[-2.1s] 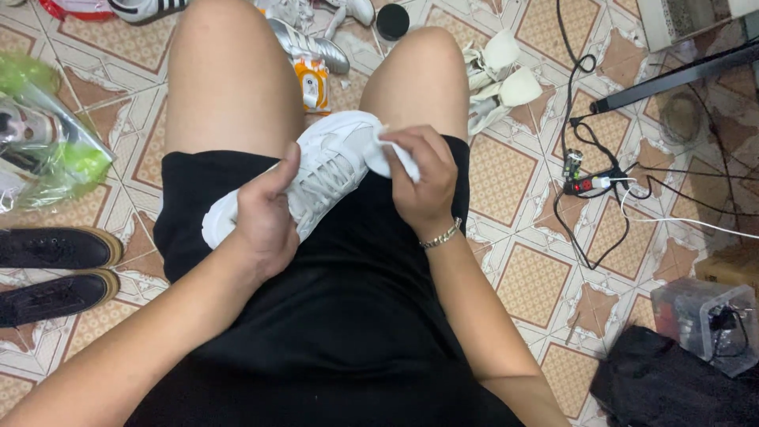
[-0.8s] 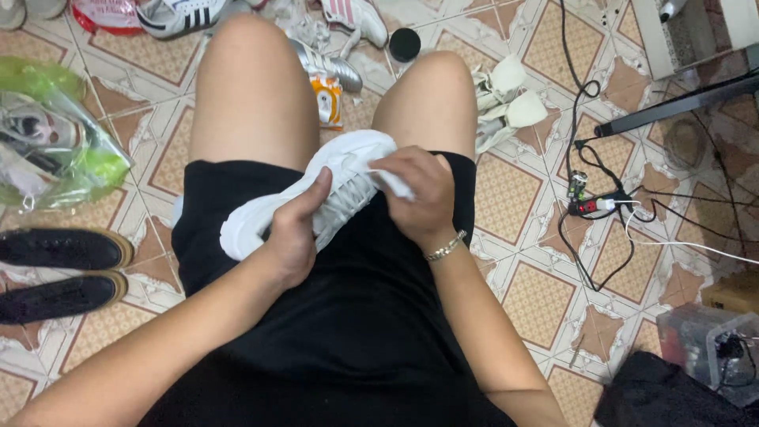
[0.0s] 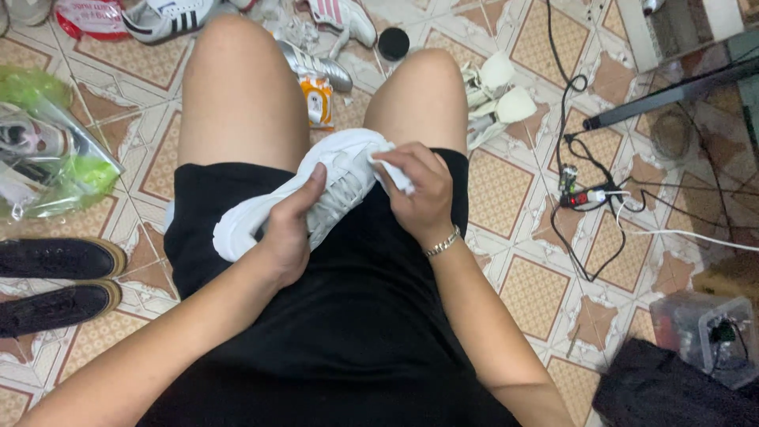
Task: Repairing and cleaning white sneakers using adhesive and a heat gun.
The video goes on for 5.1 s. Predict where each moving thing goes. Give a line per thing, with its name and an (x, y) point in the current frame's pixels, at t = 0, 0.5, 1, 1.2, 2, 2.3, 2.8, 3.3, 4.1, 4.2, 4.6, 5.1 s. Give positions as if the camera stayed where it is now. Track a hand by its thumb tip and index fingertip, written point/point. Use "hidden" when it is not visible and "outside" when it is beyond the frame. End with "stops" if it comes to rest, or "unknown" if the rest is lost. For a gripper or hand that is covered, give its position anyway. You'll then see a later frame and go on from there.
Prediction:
white lace-up sneaker: (308, 193) (305, 187) (302, 196) (302, 190) (311, 183) (312, 189) (306, 186) (304, 186) (273, 180) (274, 181) (278, 183) (293, 179)
white cleaning wipe: (393, 173) (379, 174) (384, 197) (441, 193) (373, 173) (375, 182) (374, 183) (383, 182) (410, 245) stops
small white cleaning eraser: hidden hidden hidden hidden hidden hidden hidden hidden (483, 249) (495, 235) (495, 216) (460, 210)
left hand: (313, 165)/(350, 164) (323, 168)/(355, 164) (306, 161)/(346, 165) (256, 147)/(324, 149) (272, 127)/(348, 148) (277, 137)/(339, 143) (273, 140)/(336, 146) (273, 146)/(343, 152) (343, 213)/(344, 174) (342, 214)/(342, 178) (343, 212)/(347, 180) (361, 242)/(353, 216)
right hand: (374, 166)/(377, 157) (377, 170)/(367, 159) (377, 192)/(374, 185) (444, 185)/(445, 176) (386, 186)/(363, 152) (390, 187)/(363, 160) (385, 197)/(362, 169) (386, 213)/(366, 174) (448, 253)/(470, 210) (472, 236)/(482, 209) (478, 215)/(492, 196) (453, 207)/(464, 199)

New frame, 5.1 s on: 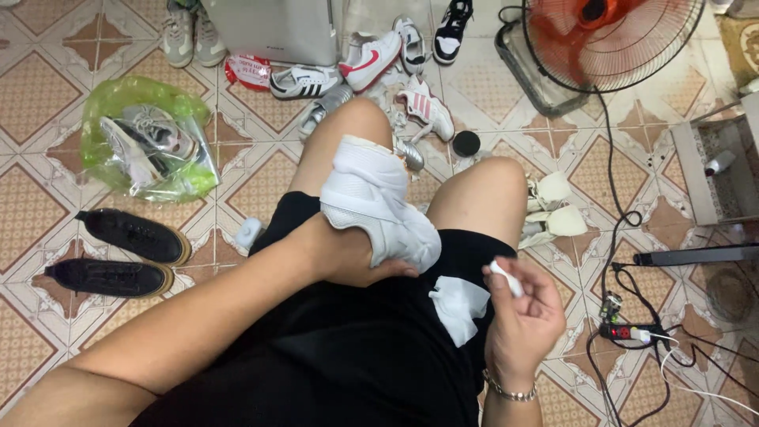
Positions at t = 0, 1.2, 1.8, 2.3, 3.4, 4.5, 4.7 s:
white lace-up sneaker: (377, 208) (376, 183) (370, 180) (359, 180) (368, 167) stops
small white cleaning eraser: (506, 279) (451, 171) (400, 221) (421, 209) (441, 200) (456, 195) (457, 195)
left hand: (417, 274)/(413, 253) (398, 247)/(332, 127) (392, 236)/(423, 135) (387, 232)/(416, 131) (424, 211)/(438, 146) (442, 212)/(454, 151) (442, 216)/(453, 151)
right hand: (500, 274)/(512, 269) (478, 180)/(470, 163) (407, 216)/(412, 213) (433, 195)/(432, 198) (449, 191)/(448, 189) (451, 197)/(452, 195) (458, 191)/(458, 189)

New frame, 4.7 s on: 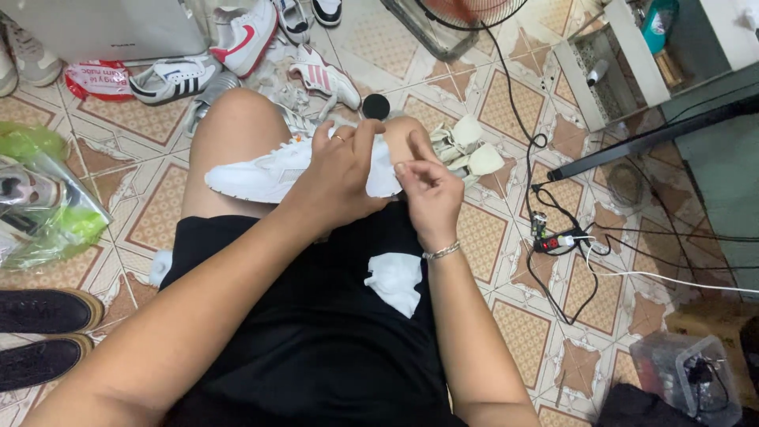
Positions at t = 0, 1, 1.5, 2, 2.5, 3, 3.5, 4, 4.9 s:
white lace-up sneaker: (299, 172) (297, 170) (297, 171) (299, 171) (358, 174) (346, 172) (342, 180) (341, 180) (239, 215)
small white cleaning eraser: (397, 171) (381, 184) (373, 190) hidden hidden hidden hidden hidden hidden
left hand: (388, 197)/(381, 128) (386, 196)/(379, 126) (384, 186)/(380, 128) (375, 182)/(379, 126) (371, 230)/(375, 131) (367, 228)/(373, 128) (374, 227)/(375, 130) (378, 224)/(357, 129) (247, 290)/(187, 225)
right hand: (397, 167)/(396, 165) (390, 187)/(390, 186) (377, 186)/(380, 181) (378, 187)/(378, 179) (413, 187)/(411, 181) (385, 206)/(387, 205) (370, 219)/(377, 222) (372, 217)/(375, 221) (252, 261)/(251, 261)

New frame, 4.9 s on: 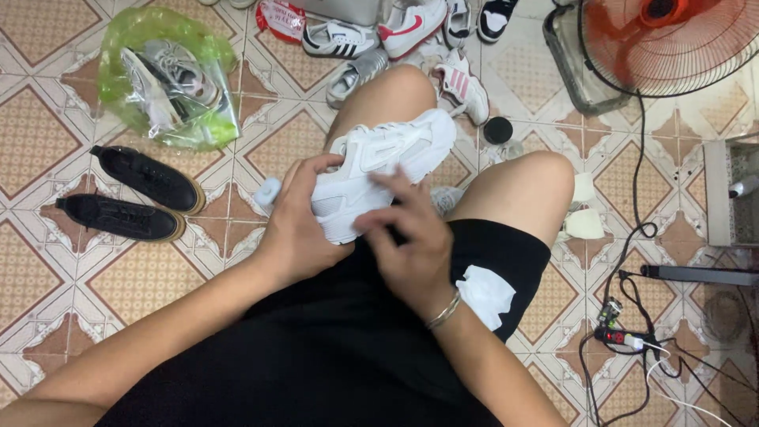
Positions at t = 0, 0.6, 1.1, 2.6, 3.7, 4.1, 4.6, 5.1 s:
white lace-up sneaker: (377, 170) (378, 178) (352, 208) (361, 212) (360, 211) (347, 205) (362, 218) (361, 200)
small white cleaning eraser: hidden hidden hidden (414, 203) (452, 188) (436, 182) (471, 189) hidden
left hand: (351, 234)/(339, 158) (370, 238)/(344, 171) (319, 259)/(312, 199) (327, 258)/(330, 218) (320, 253)/(328, 211) (298, 232)/(293, 192) (302, 248)/(315, 241) (303, 238)/(326, 231)
right hand: (375, 211)/(375, 210) (370, 234)/(375, 239) (431, 180)/(433, 178) (409, 197)/(417, 198) (458, 186)/(460, 184) (435, 189)/(437, 187) (481, 189)/(481, 188) (450, 193)/(441, 181)

